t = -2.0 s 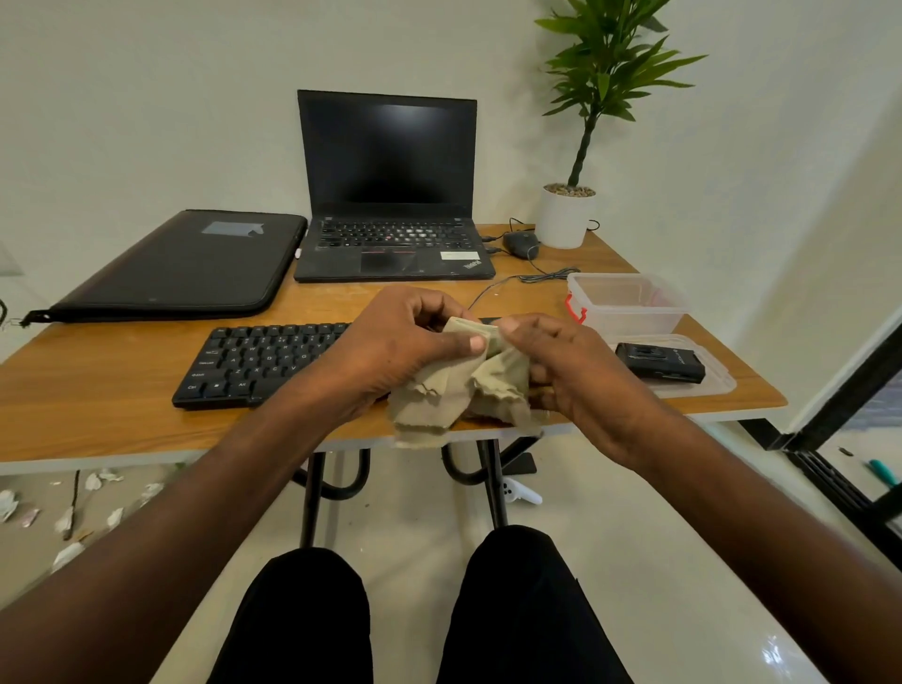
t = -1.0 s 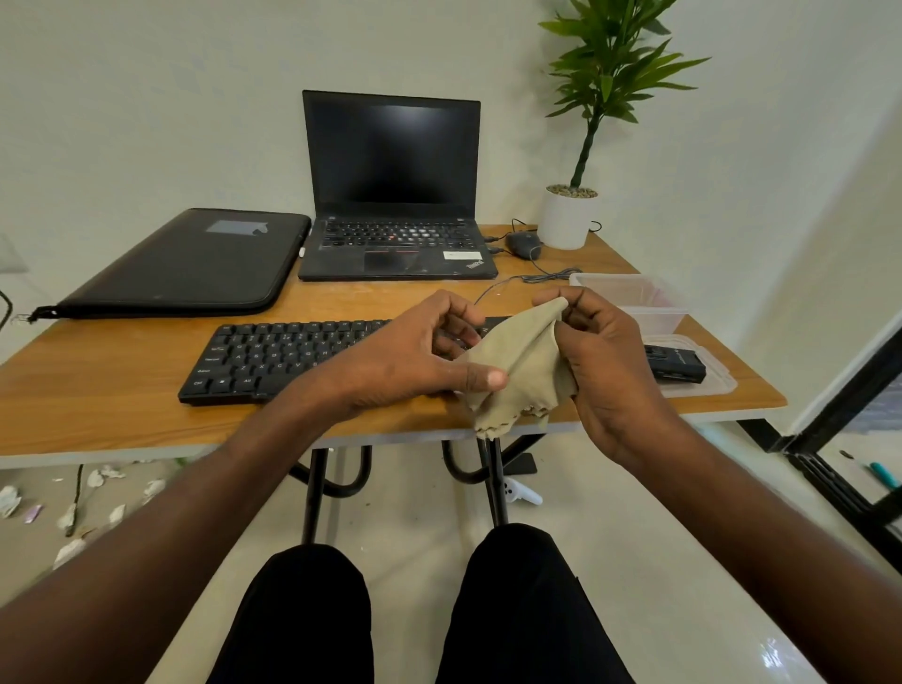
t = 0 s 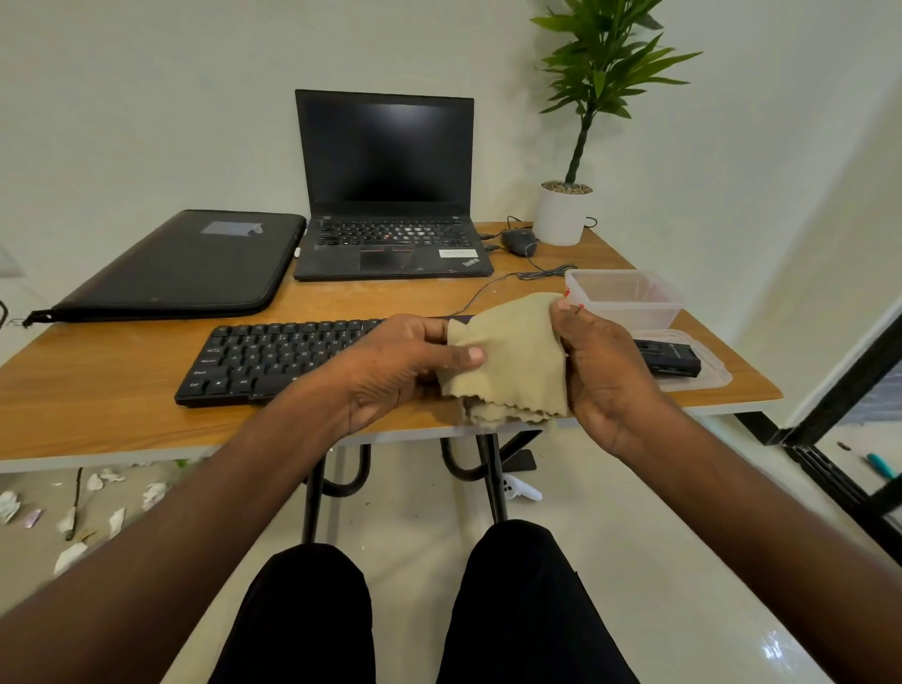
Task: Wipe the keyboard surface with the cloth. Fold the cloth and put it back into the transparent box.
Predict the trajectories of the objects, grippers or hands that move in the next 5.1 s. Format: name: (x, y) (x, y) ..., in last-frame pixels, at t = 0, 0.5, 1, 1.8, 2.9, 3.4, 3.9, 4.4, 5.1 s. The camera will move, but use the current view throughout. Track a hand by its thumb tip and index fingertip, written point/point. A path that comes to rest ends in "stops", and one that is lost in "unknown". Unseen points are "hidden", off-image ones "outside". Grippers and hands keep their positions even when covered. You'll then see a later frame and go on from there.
beige cloth: (510, 358) (492, 336) (479, 342) (506, 329) (619, 297) (629, 312) (604, 301) (640, 267) (650, 342)
left hand: (480, 365)/(482, 349) (441, 344)/(461, 306) (425, 332)/(450, 308) (474, 335)/(481, 305) (598, 288)/(591, 280) (615, 296)/(593, 294) (601, 307)/(588, 296) (602, 315)/(580, 259) (506, 324)/(501, 284)
right hand: (551, 305)/(529, 307) (540, 324)/(533, 323) (529, 326)/(516, 320) (538, 333)/(541, 303) (650, 284)/(640, 272) (666, 301)/(649, 297) (612, 303)/(618, 285) (632, 255)/(637, 254) (549, 301)/(547, 297)

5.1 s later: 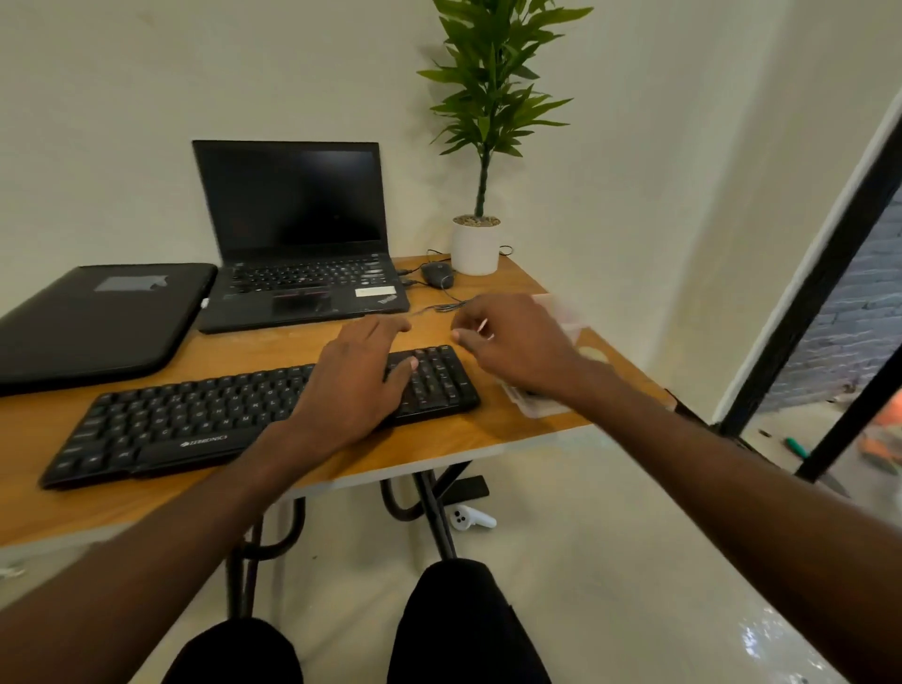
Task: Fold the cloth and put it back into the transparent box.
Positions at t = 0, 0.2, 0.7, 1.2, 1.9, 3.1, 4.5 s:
beige cloth: (593, 355) (593, 355) (593, 355) (593, 355) (593, 355) (554, 304) (539, 334)
black keyboard: (268, 409) (283, 405) (316, 375) (332, 343) (321, 338) stops
small black rectangular device: (561, 382) (561, 382) (561, 382) (561, 382) (561, 382) (561, 382) (544, 299)
left hand: (406, 363)/(400, 324) (301, 391)/(276, 364) (271, 414)/(249, 374) (287, 375)/(277, 339) (279, 353)/(261, 347) (526, 303)/(509, 303) (511, 345)/(499, 312)
right hand: (445, 337)/(445, 333) (375, 383)/(392, 357) (374, 381)/(390, 358) (388, 352)/(394, 327) (385, 338)/(387, 325) (576, 295)/(587, 287) (551, 319)/(547, 288)

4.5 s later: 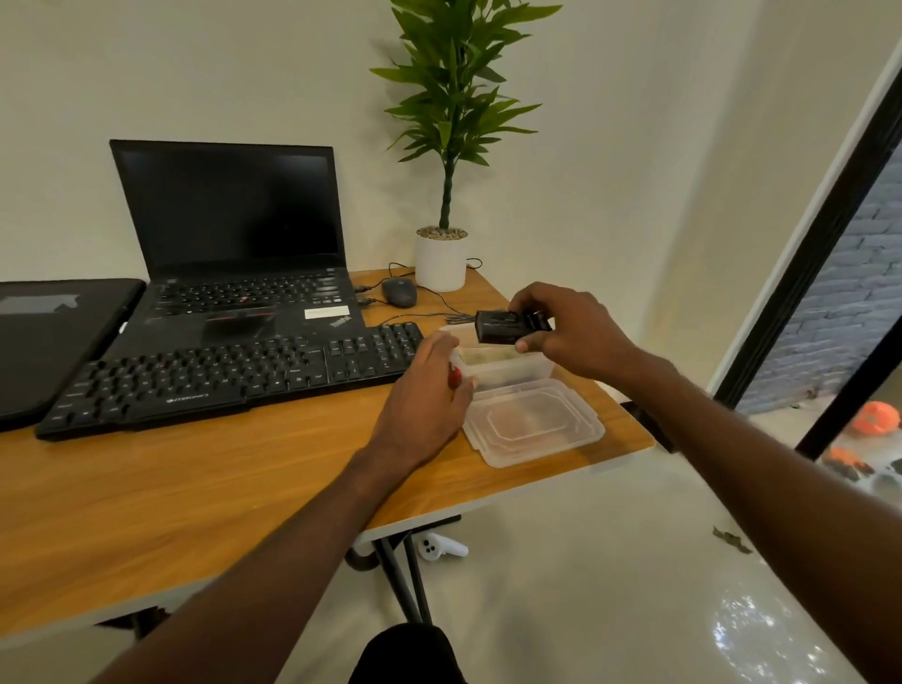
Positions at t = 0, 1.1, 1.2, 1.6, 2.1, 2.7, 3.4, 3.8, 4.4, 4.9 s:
beige cloth: (496, 360) (496, 360) (496, 360) (496, 360) (496, 360) (496, 360) (492, 381) (492, 383) (508, 390) (501, 382)
small black rectangular device: (509, 327) (497, 349) (497, 349) (497, 349) (497, 349) (497, 349) (488, 352) (489, 351) (505, 356) (498, 351)
transparent plastic lid: (531, 420) (524, 422) (524, 420) (532, 344) (502, 323) (497, 337) (491, 341) (489, 346) (505, 350) (501, 346)
transparent box with red clips: (499, 362) (499, 362) (499, 362) (499, 362) (499, 362) (499, 362) (493, 371) (494, 374) (509, 379) (502, 372)
left hand: (474, 378)/(460, 340) (463, 402)/(454, 425) (467, 413)/(464, 422) (469, 342)/(464, 322) (444, 350)/(451, 327) (445, 341)/(440, 330) (445, 348)/(431, 333) (448, 342)/(451, 356) (448, 338)/(446, 355) (460, 349)/(441, 324)
right hand: (517, 349)/(512, 314) (576, 401)/(590, 400) (583, 402)/(594, 401) (603, 313)/(596, 312) (576, 320)/(553, 309) (554, 338)/(553, 326) (532, 341)/(526, 330) (533, 343)/(515, 337) (550, 348)/(531, 339) (541, 344)/(526, 337)

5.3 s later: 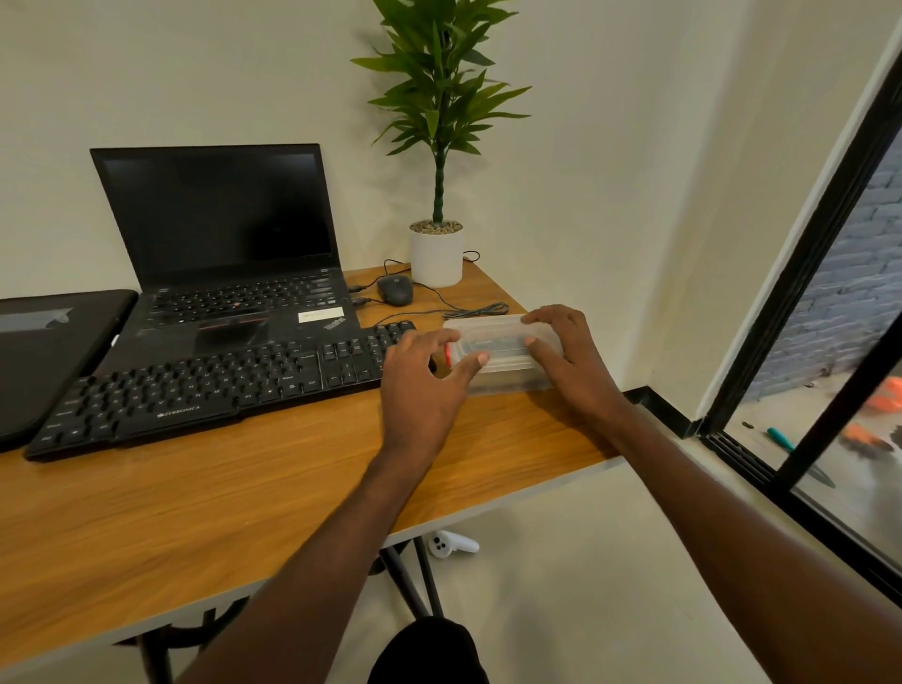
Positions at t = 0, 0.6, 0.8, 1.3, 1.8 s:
right hand: (532, 337)/(531, 315) (557, 322)/(551, 310) (557, 329)/(563, 310) (560, 330)/(570, 312) (539, 339)/(536, 330)

